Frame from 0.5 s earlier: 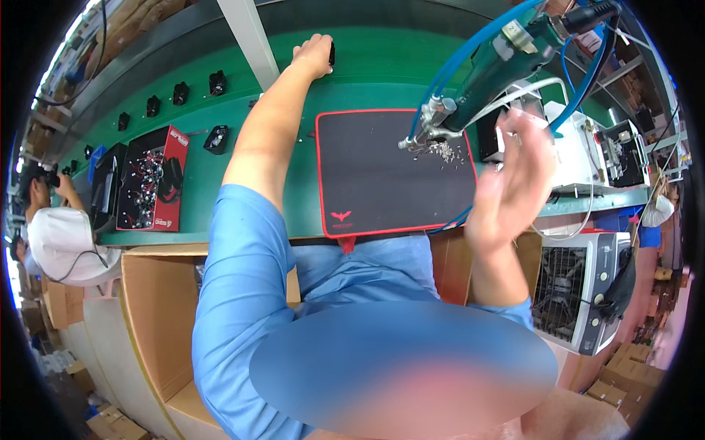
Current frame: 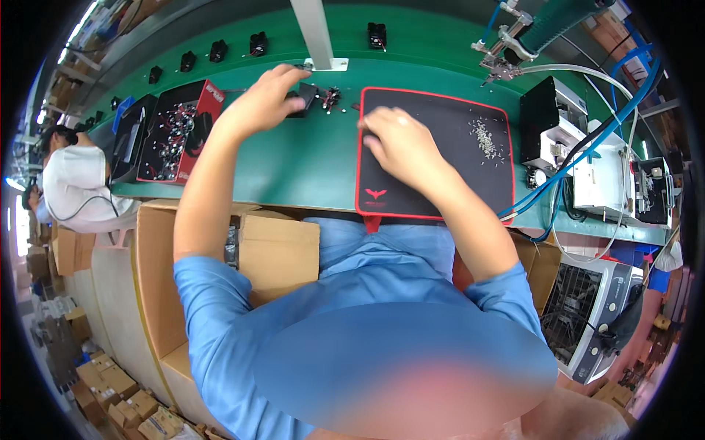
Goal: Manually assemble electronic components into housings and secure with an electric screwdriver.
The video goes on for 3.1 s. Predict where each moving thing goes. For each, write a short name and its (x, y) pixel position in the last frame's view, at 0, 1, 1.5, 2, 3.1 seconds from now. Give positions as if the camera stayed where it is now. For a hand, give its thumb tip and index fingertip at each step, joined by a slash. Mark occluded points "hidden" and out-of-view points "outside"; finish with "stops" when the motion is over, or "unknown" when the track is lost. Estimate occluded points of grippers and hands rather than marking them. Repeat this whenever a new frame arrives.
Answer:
black plastic housing: (302, 98) (282, 72) (345, 64) (344, 78) (408, 183)
small wired electronic component: (331, 99) (343, 96) (361, 111) (381, 128) (446, 166)
left hand: (297, 106)/(308, 71) (300, 84)/(279, 47) (363, 79)/(340, 38) (356, 90)/(341, 57) (405, 208)/(426, 164)
right hand: (371, 141)/(365, 128) (335, 89)/(342, 91) (349, 117)/(356, 113) (389, 128)/(392, 128) (457, 182)/(464, 161)

